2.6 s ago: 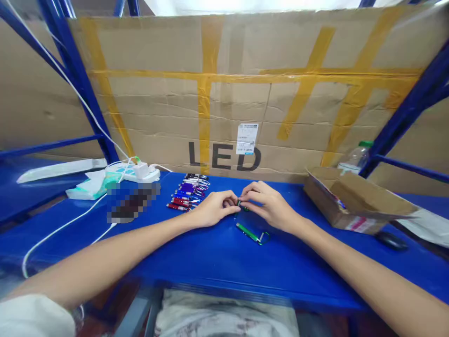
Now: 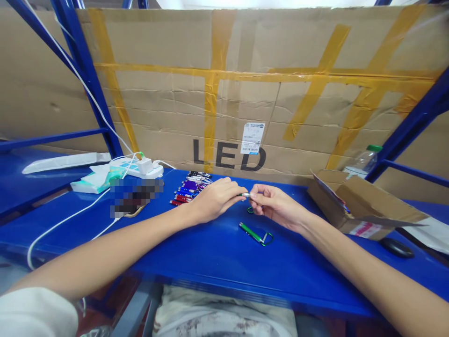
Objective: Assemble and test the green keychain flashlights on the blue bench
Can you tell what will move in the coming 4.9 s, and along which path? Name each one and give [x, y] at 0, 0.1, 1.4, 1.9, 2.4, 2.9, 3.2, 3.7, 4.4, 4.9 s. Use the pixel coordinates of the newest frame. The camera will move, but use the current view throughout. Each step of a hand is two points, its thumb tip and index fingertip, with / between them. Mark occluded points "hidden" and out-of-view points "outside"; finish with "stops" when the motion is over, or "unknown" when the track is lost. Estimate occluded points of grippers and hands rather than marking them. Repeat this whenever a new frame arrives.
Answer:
left hand: [244, 198]/[247, 196] [245, 197]/[246, 197] [245, 199]/[245, 199] [243, 204]/[245, 201] [247, 199]/[246, 202] [243, 198]/[243, 201] [245, 197]/[243, 203] [246, 197]/[242, 204] stops
right hand: [248, 196]/[253, 199] [247, 194]/[251, 198] [248, 194]/[250, 202] [250, 199]/[255, 209] [250, 197]/[252, 205] [254, 206]/[252, 207] [252, 209]/[256, 213] [252, 206]/[258, 211] [253, 206]/[250, 210] [251, 211]/[252, 212]

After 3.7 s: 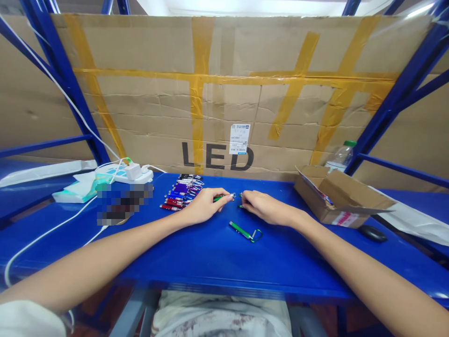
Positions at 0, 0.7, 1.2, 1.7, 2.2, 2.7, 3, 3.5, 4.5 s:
green keychain flashlight: [221, 198] [221, 198] [220, 199] [221, 200] [221, 200] [224, 202] [225, 202] [224, 198] [227, 210]
green carabiner clip: [241, 207] [241, 209] [238, 210] [235, 205] [236, 197] [235, 200] [236, 201] [235, 194] [243, 214]
left hand: [234, 196]/[232, 203] [234, 196]/[232, 204] [234, 198]/[231, 205] [234, 199]/[231, 207] [233, 197]/[231, 203] [234, 204]/[231, 203] [235, 206]/[230, 203] [235, 200]/[229, 199] [232, 210]/[235, 208]
right hand: [242, 204]/[248, 209] [243, 204]/[240, 209] [241, 209]/[242, 210] [237, 209]/[239, 212] [239, 198]/[234, 199] [236, 201]/[234, 206] [236, 202]/[232, 203] [236, 196]/[230, 194] [238, 202]/[241, 207]

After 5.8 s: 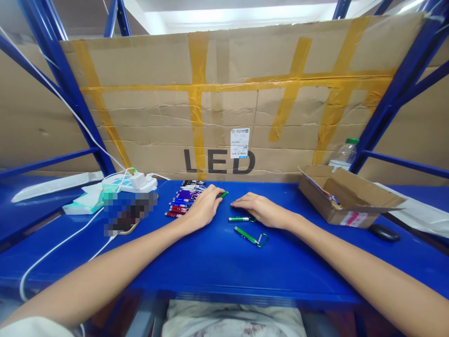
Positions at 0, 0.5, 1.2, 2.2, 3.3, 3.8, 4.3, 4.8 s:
green keychain flashlight: [222, 196] [226, 201] [228, 205] stops
left hand: [221, 197]/[226, 194] [233, 207]/[231, 201] [236, 214]/[236, 209] [239, 215]/[237, 210] [233, 209]/[233, 205] stops
right hand: [243, 207]/[230, 208] [244, 208]/[240, 214] [244, 198]/[241, 200] [236, 207]/[239, 206] [248, 212]/[251, 214] [240, 205]/[239, 206] [241, 201]/[240, 203] [250, 212]/[251, 213]

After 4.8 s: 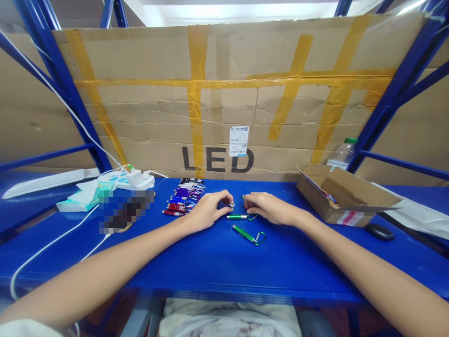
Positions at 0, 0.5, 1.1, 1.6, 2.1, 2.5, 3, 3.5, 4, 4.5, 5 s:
left hand: [234, 209]/[233, 206] [234, 209]/[233, 204] [235, 209]/[233, 204] [234, 209]/[233, 203] [234, 210]/[234, 205] [235, 210]/[235, 205] [234, 208]/[234, 204] [231, 204]/[233, 198] [232, 206]/[234, 200] [231, 201]/[235, 198] [233, 196]/[232, 206]
right hand: [248, 210]/[249, 211] [245, 204]/[245, 210] [244, 203]/[248, 208] [247, 205]/[250, 209] [241, 200]/[241, 202] [239, 204]/[238, 209] [238, 206]/[233, 202] [250, 199]/[240, 194] [248, 201]/[246, 202] [245, 197]/[243, 200] [240, 197]/[236, 195]

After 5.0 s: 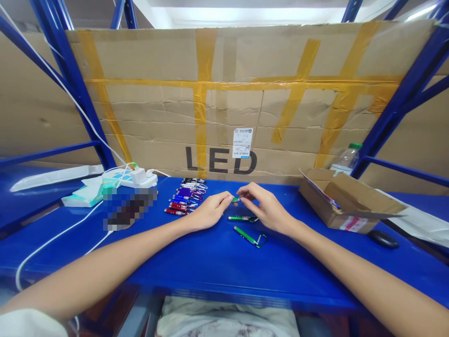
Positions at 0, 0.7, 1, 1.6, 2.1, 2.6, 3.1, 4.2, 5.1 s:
green carabiner clip: hidden hidden hidden hidden [246, 206] [242, 196] [239, 198] [237, 199] [244, 211]
left hand: [235, 197]/[234, 207] [241, 197]/[234, 210] [235, 203]/[234, 205] [235, 204]/[230, 209] [236, 206]/[233, 205] [236, 206]/[236, 204] [238, 204]/[236, 202] [238, 201]/[233, 202] [230, 208]/[237, 205]
right hand: [242, 198]/[238, 197] [244, 201]/[235, 199] [239, 200]/[238, 197] [238, 204]/[242, 199] [249, 206]/[249, 208] [245, 197]/[240, 194] [238, 203]/[236, 201] [237, 204]/[234, 200] [246, 203]/[243, 206]

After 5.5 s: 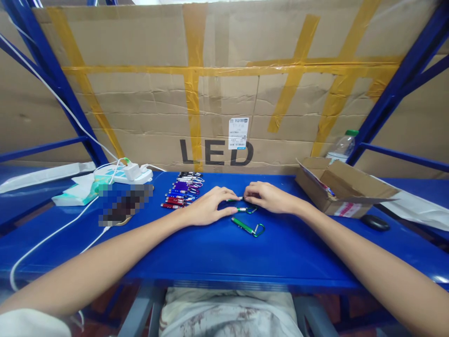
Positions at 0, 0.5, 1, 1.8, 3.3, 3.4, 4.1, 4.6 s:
green keychain flashlight with carabiner: [246, 227] [247, 224] [240, 223] [243, 215] [238, 207] [237, 207] [235, 206] [234, 205]
green keychain flashlight: [239, 210] [230, 210] [228, 204] [234, 207] [233, 203] stops
left hand: [237, 211]/[243, 201] [235, 213]/[235, 209] [228, 208]/[234, 197] [238, 216]/[236, 205] [234, 208]/[232, 203] [234, 209]/[232, 203] [232, 209]/[233, 199] [232, 205]/[232, 200]
right hand: [245, 198]/[248, 204] [246, 199]/[251, 202] [243, 230]/[250, 226] [244, 209]/[250, 211] [246, 200]/[255, 207] [247, 200]/[251, 201] [237, 210]/[237, 203] [237, 206]/[238, 203]

